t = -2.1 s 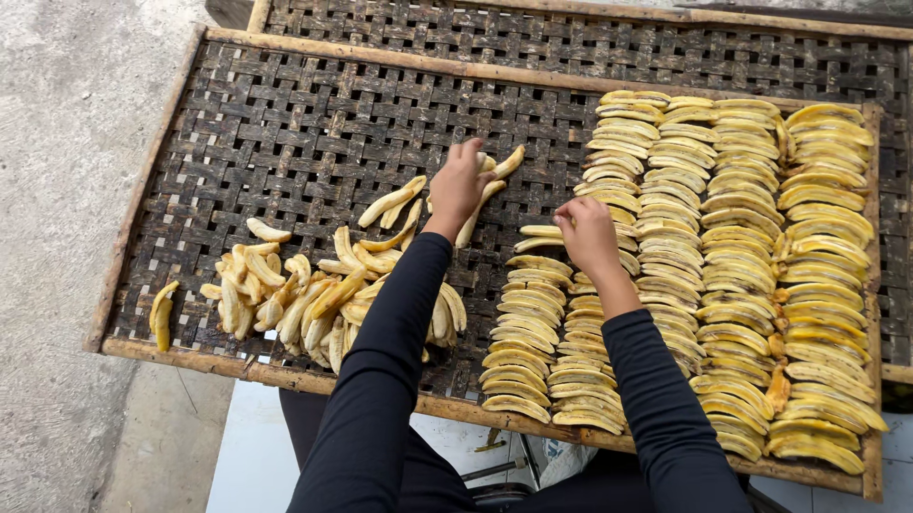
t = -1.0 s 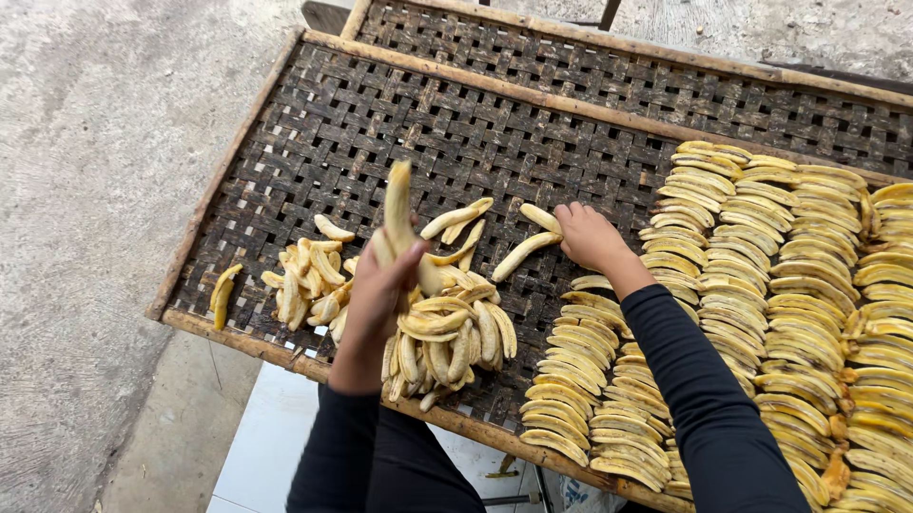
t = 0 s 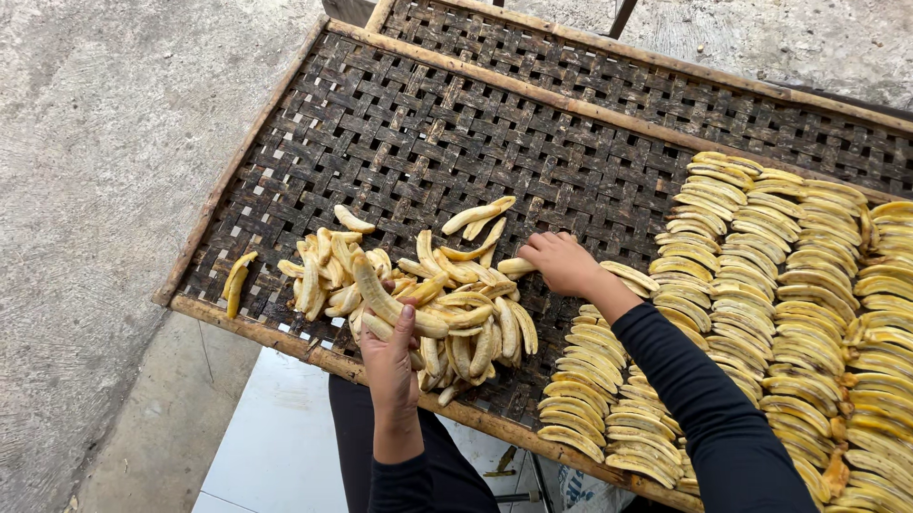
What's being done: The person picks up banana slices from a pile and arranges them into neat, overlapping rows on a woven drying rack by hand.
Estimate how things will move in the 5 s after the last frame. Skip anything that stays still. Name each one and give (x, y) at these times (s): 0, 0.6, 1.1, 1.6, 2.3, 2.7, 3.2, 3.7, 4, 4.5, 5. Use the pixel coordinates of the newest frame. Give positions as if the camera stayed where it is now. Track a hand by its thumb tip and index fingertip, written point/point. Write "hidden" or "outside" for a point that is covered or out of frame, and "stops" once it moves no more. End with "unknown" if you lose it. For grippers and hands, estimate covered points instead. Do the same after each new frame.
bunch of thick pale banana slices: (382, 296) (482, 235) (655, 139) (692, 106) stops
long pale banana slice: (519, 265) (566, 240) (647, 159) (679, 117) stops
stack of pale banana slices: hidden (515, 276) (578, 193) (602, 222) (645, 231) (632, 255) (625, 245) (627, 249) (624, 247) (624, 232) (651, 232)
left hand: (408, 308)/(389, 287) (499, 259)/(489, 240) (589, 172)/(569, 166) (600, 235)/(581, 202) (639, 246)/(637, 230) (625, 264)/(622, 249) (627, 259)/(608, 242) (624, 260)/(609, 242) (625, 263)/(609, 243) (619, 238)/(612, 228) (611, 233)/(605, 203)
right hand: (546, 269)/(524, 255) (558, 247)/(549, 230) (654, 127)/(642, 125) (633, 139)/(629, 132) (670, 243)/(669, 244) (660, 259)/(656, 253) (660, 267)/(654, 262) (659, 280)/(658, 276) (651, 272)/(653, 271) (646, 262)/(648, 259) (650, 238)/(644, 232)

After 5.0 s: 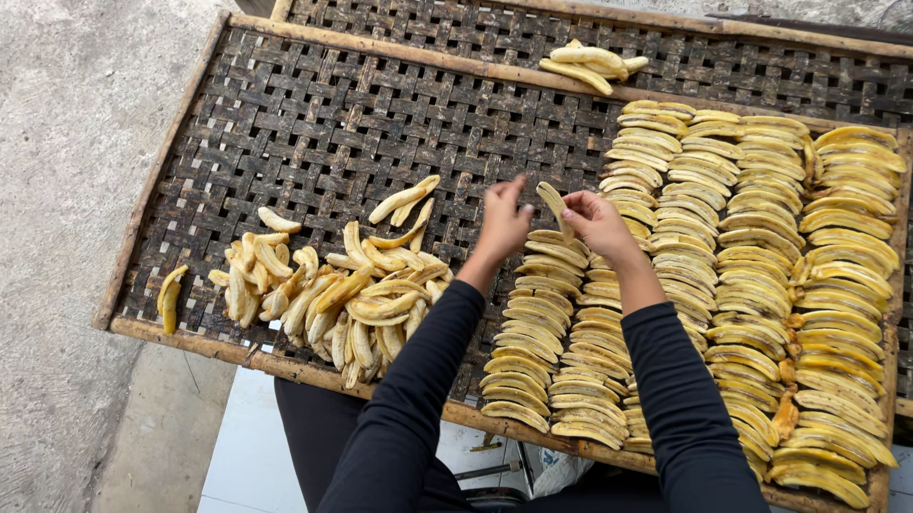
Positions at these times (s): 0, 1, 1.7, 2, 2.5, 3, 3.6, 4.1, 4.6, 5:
stack of pale banana slices: (555, 207) (558, 233) (558, 233) (558, 233) hidden hidden hidden hidden hidden hidden
handful of yellow banana slices: (404, 198) (398, 222) (356, 197) (370, 178) (484, 190) (502, 215) (543, 199) (520, 183) (574, 181) (552, 203)
thin golden banana slice: (408, 232) hidden (424, 232) (524, 192) (561, 219) (561, 219) hidden hidden hidden hidden
left hand: (528, 209)/(519, 178) (402, 255)/(392, 222) (380, 215)/(372, 192) (391, 174)/(386, 160) (503, 183)/(501, 176) (530, 207)/(518, 196) (554, 218)/(545, 197) (489, 156)/(507, 155) (476, 152)/(463, 130) (369, 290)/(358, 268)
right hand: (563, 211)/(559, 205) (422, 255)/(410, 243) (433, 236)/(437, 228) (540, 165)/(528, 172) (545, 185)/(545, 192) (573, 202)/(573, 193) (544, 187)/(545, 189) (578, 178)/(584, 177) (600, 175)/(601, 170) (434, 324)/(455, 286)

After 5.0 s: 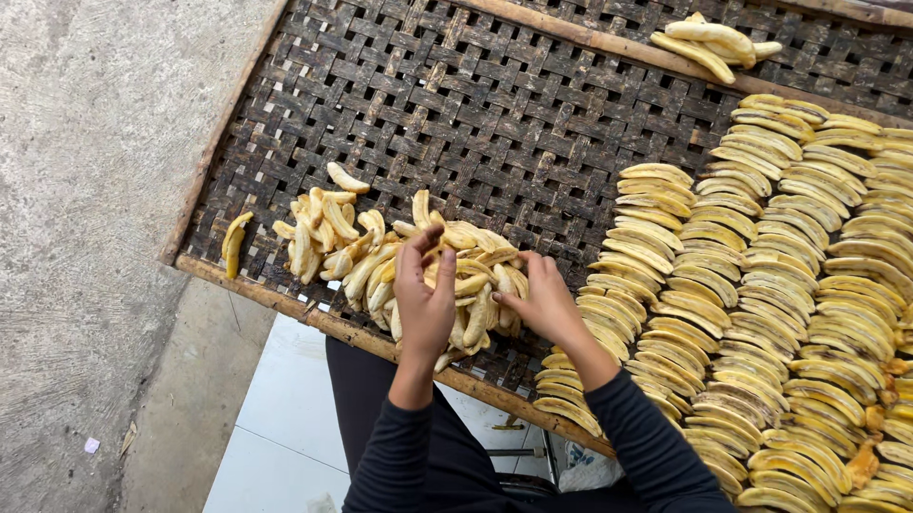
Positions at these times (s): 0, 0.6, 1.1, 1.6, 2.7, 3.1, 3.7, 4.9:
yellow banana slice: hidden (555, 313) (651, 161) (654, 155) (687, 134) hidden hidden hidden
pale curved banana slice: hidden (537, 313) (537, 279) (551, 257) (690, 104) (715, 119) (702, 151) hidden
left hand: (451, 251)/(441, 227) (549, 342)/(528, 288) (550, 293)/(547, 276) (560, 269)/(553, 251) (677, 93)/(678, 83) (707, 100)/(710, 86) (391, 337)/(379, 312) (551, 240)/(541, 221)
right hand: (498, 292)/(523, 257) (561, 292)/(544, 276) (654, 167)/(649, 158) (647, 150)/(657, 137) (770, 118)/(772, 110) (796, 205)/(804, 188) (477, 335)/(496, 290) (685, 134)/(691, 127)

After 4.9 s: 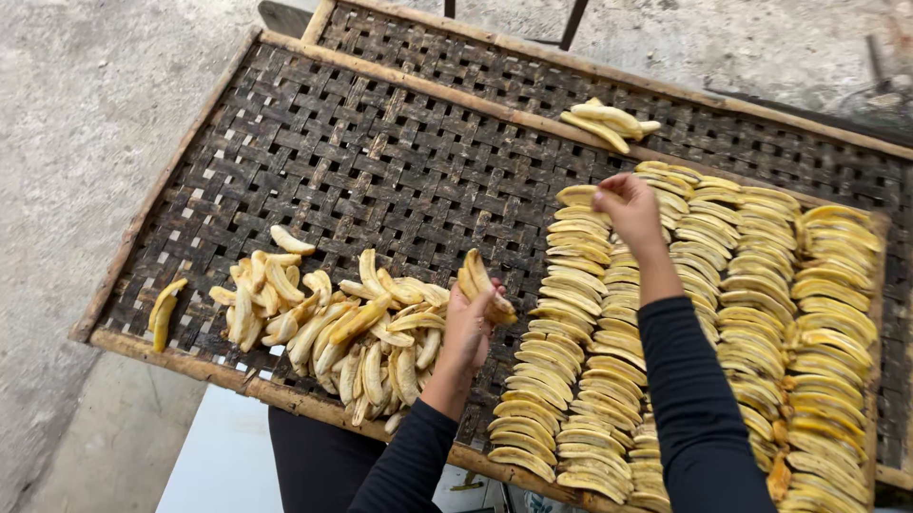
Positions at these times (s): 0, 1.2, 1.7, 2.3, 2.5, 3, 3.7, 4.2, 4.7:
flat yellow banana slice: (579, 192) (615, 183) hidden hidden hidden hidden hidden hidden hidden
slim yellow banana slice: hidden (596, 159) (634, 152) hidden hidden hidden hidden hidden hidden
handful of golden banana slices: (482, 286) (544, 228) (547, 232) (528, 245) (533, 244) (574, 161) (629, 139) (635, 156) (635, 156)
left hand: (492, 287)/(482, 270) (553, 234)/(546, 220) (559, 234)/(547, 221) (523, 237)/(516, 221) (511, 237)/(513, 224) (532, 249)/(522, 225) (420, 369)/(404, 350) (410, 415)/(394, 393) (447, 436)/(441, 406)
right hand: (596, 194)/(601, 188) (610, 152)/(608, 149) (595, 196)/(584, 190) (635, 152)/(636, 147) (613, 154)/(623, 146) (583, 166)/(575, 154) (652, 145)/(638, 129) (485, 326)/(483, 308) (510, 409)/(513, 398)

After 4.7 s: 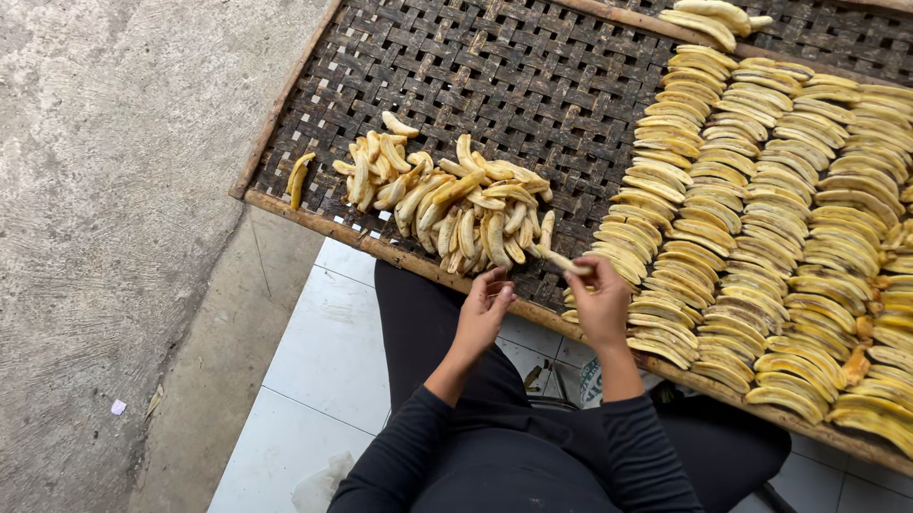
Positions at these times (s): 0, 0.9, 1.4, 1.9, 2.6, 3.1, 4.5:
cream banana slice: (562, 262) (535, 305) (526, 317) stops
small cream banana slice: (546, 231) (555, 222) (523, 286) (524, 298) stops
few cream banana slices: hidden hidden hidden hidden (489, 301) (486, 290) (515, 268)
left hand: (510, 288)/(505, 267) (513, 294)/(516, 275) (497, 252)/(473, 221) (483, 241)/(457, 208) (488, 268)/(488, 258) (483, 262)/(491, 259) (519, 287)/(512, 265)
right hand: (568, 272)/(572, 262) (552, 241)/(566, 218) (534, 277)/(538, 266) (521, 249)/(521, 242) (507, 259)/(505, 245) (538, 263)/(543, 247) (546, 273)/(550, 269)

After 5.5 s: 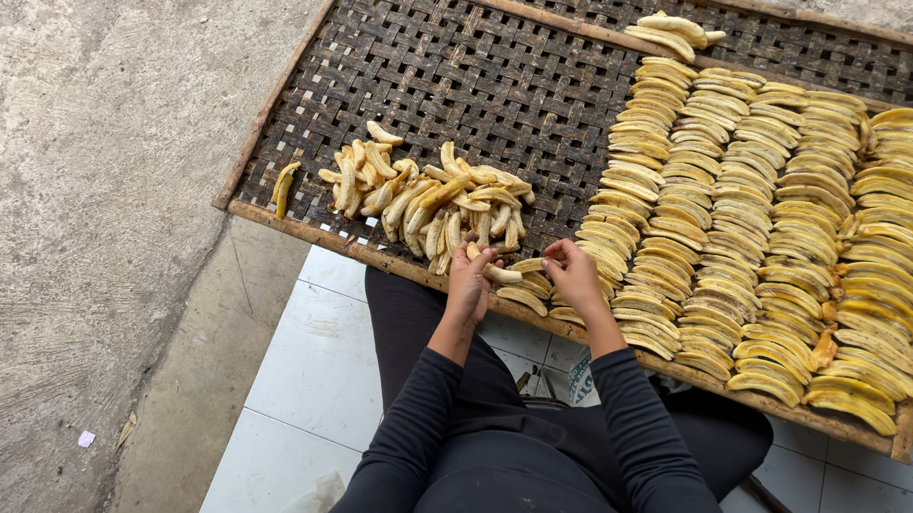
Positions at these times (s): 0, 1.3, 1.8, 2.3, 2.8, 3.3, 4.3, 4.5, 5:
few cream banana slices: (494, 268) (534, 253) (547, 248) (547, 253) (547, 253) (547, 253) hidden hidden hidden
narrow banana slice: hidden hidden hidden hidden (515, 226) (561, 213) hidden hidden hidden
pair of curved banana slices: hidden hidden hidden hidden (452, 243) (485, 256) (491, 242) (508, 222) (558, 212)
left hand: (486, 250)/(475, 235) (534, 256)/(514, 210) (484, 234)/(470, 211) (461, 250)/(449, 231) (469, 248)/(463, 233) (489, 246)/(495, 236) (506, 241)/(496, 231) (499, 236)/(506, 233) (545, 209)/(549, 203)
right hand: (543, 260)/(546, 260) (540, 250)/(534, 238) (571, 252)/(571, 247) (493, 218)/(525, 208) (505, 226)/(511, 210) (543, 219)/(540, 208) (511, 263)/(513, 227) (540, 238)/(536, 224) (568, 234)/(571, 230)

